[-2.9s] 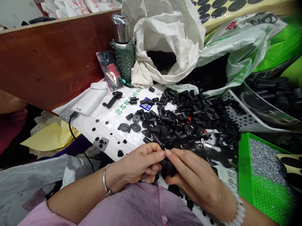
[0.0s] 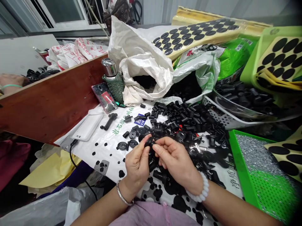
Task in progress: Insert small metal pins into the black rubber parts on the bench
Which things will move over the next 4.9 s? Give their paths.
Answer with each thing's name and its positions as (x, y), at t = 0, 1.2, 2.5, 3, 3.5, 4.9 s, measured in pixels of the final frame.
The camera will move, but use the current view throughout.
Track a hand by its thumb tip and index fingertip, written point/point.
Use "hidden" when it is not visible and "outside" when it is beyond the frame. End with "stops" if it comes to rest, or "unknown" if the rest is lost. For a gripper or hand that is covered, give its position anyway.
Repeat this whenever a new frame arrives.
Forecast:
black rubber disc with stem and pin: (151, 148) (160, 167) (164, 167) (163, 166) (159, 162) (173, 132)
left hand: (147, 148)/(148, 136) (160, 175)/(170, 156) (168, 176)/(172, 154) (157, 162)/(166, 152) (154, 154)/(161, 151) (173, 132)/(173, 125)
right hand: (155, 144)/(154, 148) (168, 167)/(164, 156) (170, 176)/(166, 166) (167, 172)/(165, 163) (164, 164)/(159, 161) (234, 160)/(231, 162)

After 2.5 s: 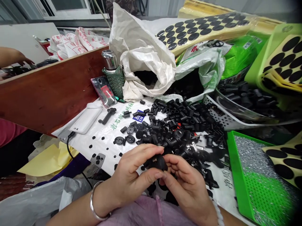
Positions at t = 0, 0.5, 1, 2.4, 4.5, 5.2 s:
black rubber disc with stem and pin: (158, 163) (158, 162) (154, 158) (170, 129) hidden hidden
black round rubber disc: (130, 139) (130, 139) (130, 139) (130, 139) (131, 139) (148, 158)
left hand: (161, 172)/(166, 150) (152, 158)/(161, 149) (149, 150)/(157, 147) (171, 129)/(171, 122) (134, 144)/(133, 134) (150, 166)/(151, 148)
right hand: (163, 173)/(160, 162) (161, 168)/(160, 160) (158, 160)/(154, 157) (230, 160)/(227, 162) unknown

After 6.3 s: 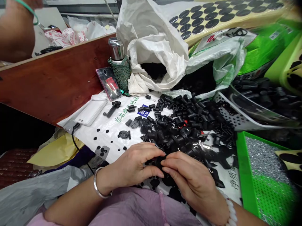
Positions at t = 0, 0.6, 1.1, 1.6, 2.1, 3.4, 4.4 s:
black round rubber disc: (159, 163) (164, 163) (168, 161) (167, 161) (163, 165) (169, 160) (168, 169)
flat metal pin: hidden hidden hidden (170, 161) hidden hidden (163, 160)
left hand: (166, 180)/(166, 158) (160, 166)/(165, 157) (157, 161)/(162, 162) (157, 159)/(165, 159) (152, 162)/(159, 155) (135, 119)/(138, 114) (154, 144)/(155, 150)
right hand: (169, 167)/(162, 166) (172, 163)/(167, 162) (166, 170)/(164, 150) (167, 172)/(169, 150) (171, 170)/(167, 165) (175, 163)/(173, 157) (182, 174)/(173, 171)

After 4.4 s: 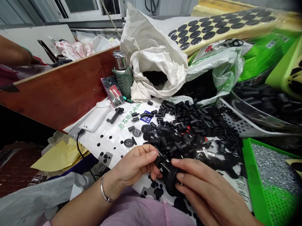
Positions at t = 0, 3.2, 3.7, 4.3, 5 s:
black round rubber disc: (172, 178) (182, 188) hidden hidden hidden
flat metal pin: (166, 168) (187, 188) hidden hidden hidden
right hand: (186, 184)/(176, 180) (177, 205)/(186, 176) (248, 166)/(248, 161) (212, 153)/(211, 145) (230, 152)/(230, 156)

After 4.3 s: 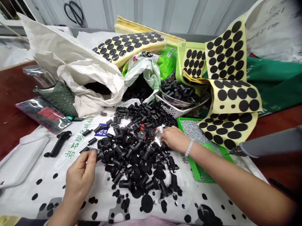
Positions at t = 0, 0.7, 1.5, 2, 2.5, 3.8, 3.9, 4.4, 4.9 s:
black round rubber disc: (90, 154) (90, 154) (90, 154) (90, 154) (89, 154) (113, 177) (117, 177) (117, 178) (120, 176)
flat metal pin: hidden hidden (136, 167) (128, 179) (131, 173) (108, 182) (111, 183) (117, 179) (122, 175)
left hand: (94, 154)/(95, 159) (99, 146)/(101, 152) (126, 176)/(128, 168) (124, 184)/(129, 181) (88, 158)/(89, 149) (111, 185)/(112, 167) (112, 186)/(114, 170) (120, 193)/(119, 168) (113, 177)/(122, 163)
right hand: (160, 140)/(159, 134) (167, 135)/(169, 138) (138, 160)/(136, 157) (134, 181)/(127, 178) (142, 175)/(137, 169) (122, 182)/(115, 182) (122, 183)/(117, 184) (123, 179)/(116, 180) (121, 184)/(116, 167)

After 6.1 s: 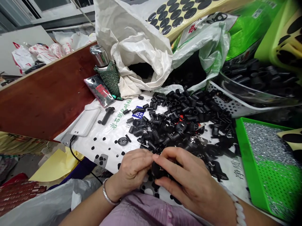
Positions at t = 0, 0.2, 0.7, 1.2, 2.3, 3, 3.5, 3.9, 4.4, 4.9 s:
black round rubber disc: (157, 169) (157, 171) (162, 174) (164, 164) (155, 162) (153, 163) (156, 164) (157, 166) (160, 167) (161, 174)
black rubber sleeve: hidden hidden hidden hidden (139, 152) (147, 159) (150, 161) (150, 163) (152, 165) (153, 173)
left hand: (150, 161)/(162, 162) (150, 162)/(162, 165) (153, 168)/(164, 169) (153, 160)/(159, 152) (141, 155)/(142, 147) (143, 159)/(148, 152) (147, 161)/(153, 157) (154, 168)/(156, 157) (157, 171)/(160, 166) (157, 181)/(157, 171)
right hand: (162, 178)/(155, 159) (161, 179)/(154, 157) (174, 177)/(165, 173) (174, 169)/(170, 162) (165, 167)/(161, 163) (163, 165)/(158, 161) (165, 168)/(159, 164) (166, 164)/(160, 163) (169, 175)/(156, 159) (166, 183)/(158, 163)

